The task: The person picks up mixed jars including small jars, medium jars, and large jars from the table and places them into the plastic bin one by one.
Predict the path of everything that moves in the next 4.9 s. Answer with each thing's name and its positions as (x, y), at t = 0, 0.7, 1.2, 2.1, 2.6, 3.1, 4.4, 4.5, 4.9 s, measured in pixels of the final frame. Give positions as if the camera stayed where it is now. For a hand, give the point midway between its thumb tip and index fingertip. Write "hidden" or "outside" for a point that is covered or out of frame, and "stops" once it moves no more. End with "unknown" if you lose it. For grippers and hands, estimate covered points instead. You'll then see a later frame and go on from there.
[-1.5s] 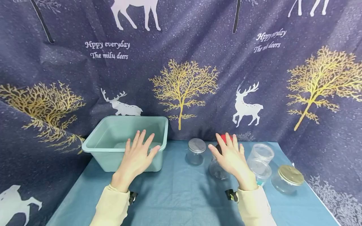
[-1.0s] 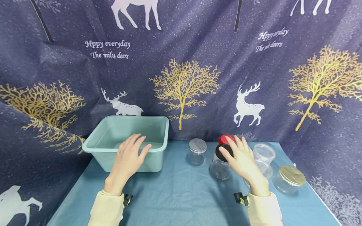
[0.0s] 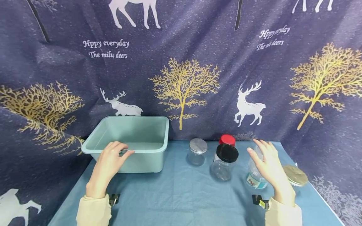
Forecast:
clear jar with gold lid: (294, 178) (294, 178) (294, 178) (292, 181) (294, 178) (305, 166) (185, 139) (178, 137) (162, 133)
right hand: (252, 146) (284, 152) (305, 167) (296, 178) (299, 176) (308, 166) (186, 136) (179, 135) (162, 130)

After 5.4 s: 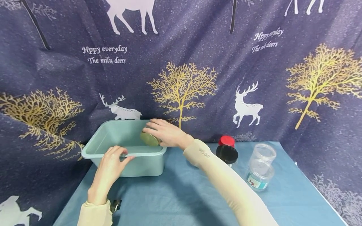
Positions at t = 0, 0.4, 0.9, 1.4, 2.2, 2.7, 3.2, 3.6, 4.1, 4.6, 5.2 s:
clear jar with gold lid: (152, 137) (149, 137) (135, 150) stops
right hand: (150, 136) (147, 135) (145, 136) (148, 136) (195, 128) (238, 131) (264, 139) (267, 153) (269, 167) (264, 172) (264, 172)

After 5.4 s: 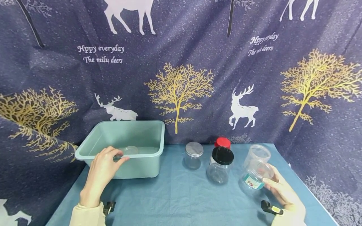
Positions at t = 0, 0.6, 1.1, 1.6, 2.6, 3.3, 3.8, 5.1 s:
clear jar with teal label: (256, 176) (260, 164) (245, 147) (216, 132) (155, 129) (147, 135) (144, 141) (137, 152)
right hand: (263, 172) (265, 163) (250, 149) (216, 134) (154, 130) (144, 137) (143, 144) (142, 139)

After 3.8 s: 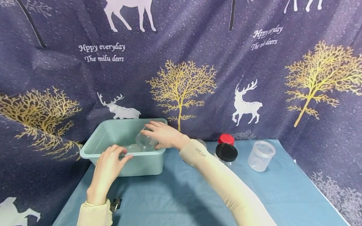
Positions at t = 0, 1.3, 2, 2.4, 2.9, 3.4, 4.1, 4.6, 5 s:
clear jar with teal label: (147, 139) (140, 150) stops
right hand: (146, 142) (145, 137) (184, 126) (211, 130) (247, 134) (269, 141) (270, 153) (266, 156) (265, 155)

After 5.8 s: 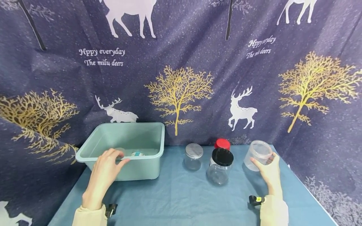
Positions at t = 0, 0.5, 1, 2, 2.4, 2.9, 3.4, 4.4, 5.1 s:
frosted plastic jar with translucent lid: (258, 156) (261, 153) (262, 147) (224, 141) (190, 139) (163, 134) (155, 132) (143, 143) (143, 146)
right hand: (264, 156) (265, 153) (265, 150) (228, 143) (194, 140) (165, 135) (156, 131) (144, 143) (143, 145)

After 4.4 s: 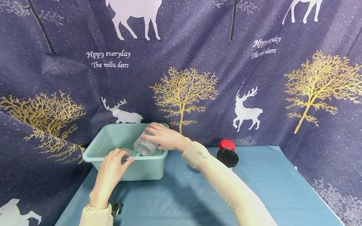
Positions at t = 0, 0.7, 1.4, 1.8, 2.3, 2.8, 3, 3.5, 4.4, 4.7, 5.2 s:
frosted plastic jar with translucent lid: (148, 143) (148, 147) (156, 151) stops
large clear jar with black lid: (227, 161) (227, 161) (227, 161) (227, 161) (227, 161) (227, 161) (227, 161) (227, 167) (227, 167) (227, 166) (231, 166)
right hand: (148, 143) (147, 145) (159, 142) (194, 139) (225, 144) (238, 154) (240, 158) (235, 164) (231, 165) stops

